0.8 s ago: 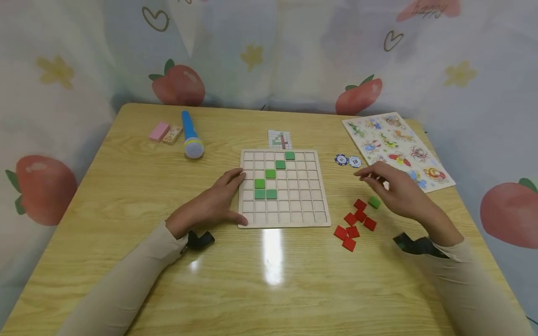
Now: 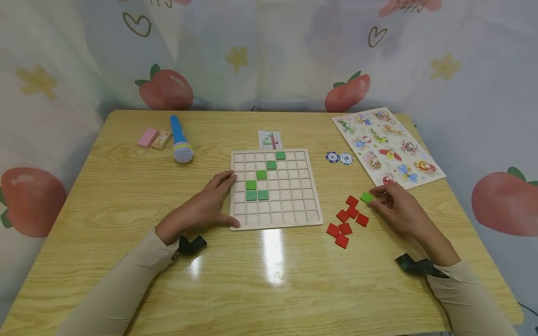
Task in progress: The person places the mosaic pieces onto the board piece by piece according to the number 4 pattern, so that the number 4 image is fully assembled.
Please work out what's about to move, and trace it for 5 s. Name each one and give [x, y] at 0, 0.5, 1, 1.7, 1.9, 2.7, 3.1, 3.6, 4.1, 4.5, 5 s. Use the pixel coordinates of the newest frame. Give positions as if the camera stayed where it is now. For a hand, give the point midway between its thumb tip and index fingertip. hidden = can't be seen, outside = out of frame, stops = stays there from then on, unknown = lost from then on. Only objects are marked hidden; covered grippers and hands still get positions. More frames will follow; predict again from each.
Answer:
light green square tile: [367, 197] [366, 196] [365, 197] [302, 190] [286, 192] [275, 194] stops
right hand: [374, 200] [373, 200] [371, 199] [305, 193] [289, 196] [278, 197] [334, 183] [366, 201] [359, 203] stops

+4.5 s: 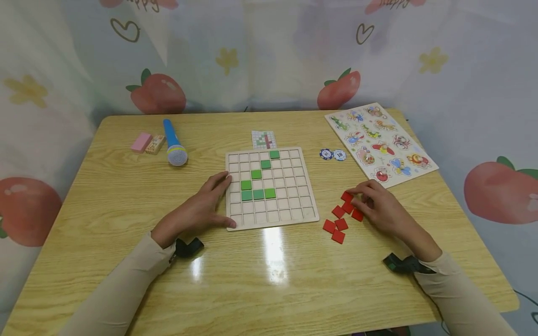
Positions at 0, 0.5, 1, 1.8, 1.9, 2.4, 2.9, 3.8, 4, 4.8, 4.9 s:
red square tile: [346, 197] [346, 194] [341, 187] [282, 165] [278, 164] stops
right hand: [353, 198] [351, 197] [345, 189] [285, 166] [282, 166] [277, 164] [277, 164] [360, 216] [354, 234] [346, 238] [347, 235]

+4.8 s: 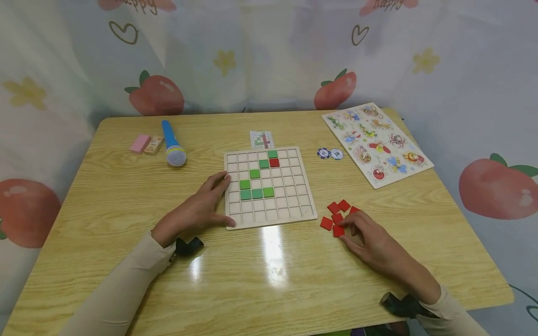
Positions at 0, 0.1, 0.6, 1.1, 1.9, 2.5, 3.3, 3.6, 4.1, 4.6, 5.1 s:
red square tile: [339, 231] [340, 227] [326, 196] [285, 172] [275, 172] stops
red square tile: [326, 223] [326, 223] [326, 223] [326, 223] [326, 223] [326, 223] [326, 221] [326, 213] [290, 181] [277, 181] [276, 181]
right hand: [343, 235] [345, 232] [331, 203] [288, 176] [277, 174] [331, 211] [330, 226] [328, 216] [294, 185] [280, 184] [279, 184]

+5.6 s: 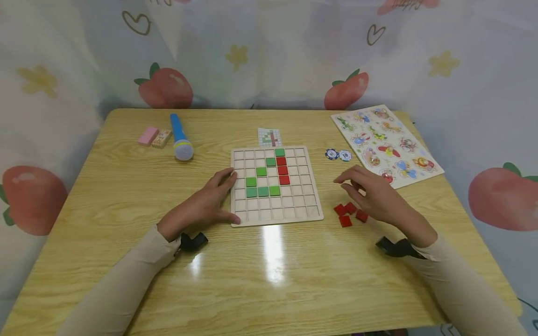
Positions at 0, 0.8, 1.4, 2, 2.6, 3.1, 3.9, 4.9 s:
red square tile: [361, 216] [361, 215] [357, 205] [294, 191] [285, 190] stops
red square tile: [350, 208] [350, 208] [350, 208] hidden hidden hidden [350, 207] [315, 199]
right hand: [341, 188] [366, 220] [360, 209] [298, 195] [287, 193] [307, 190] [354, 209] [318, 203]

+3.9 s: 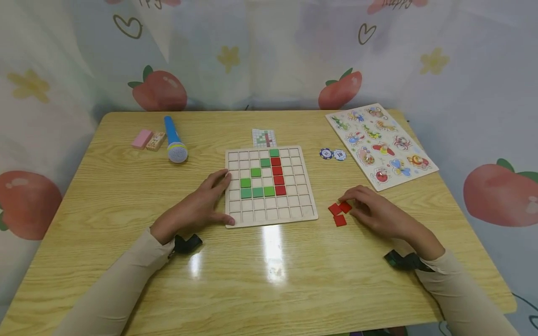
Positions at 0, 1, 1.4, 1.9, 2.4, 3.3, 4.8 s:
red square tile: [345, 206] [309, 199] [284, 201] stops
red square tile: [340, 220] [340, 220] [340, 220] [340, 220] [340, 220] [340, 222] [284, 212]
right hand: [349, 207] [312, 203] [288, 206] [286, 205] [332, 201] [345, 226] [300, 213]

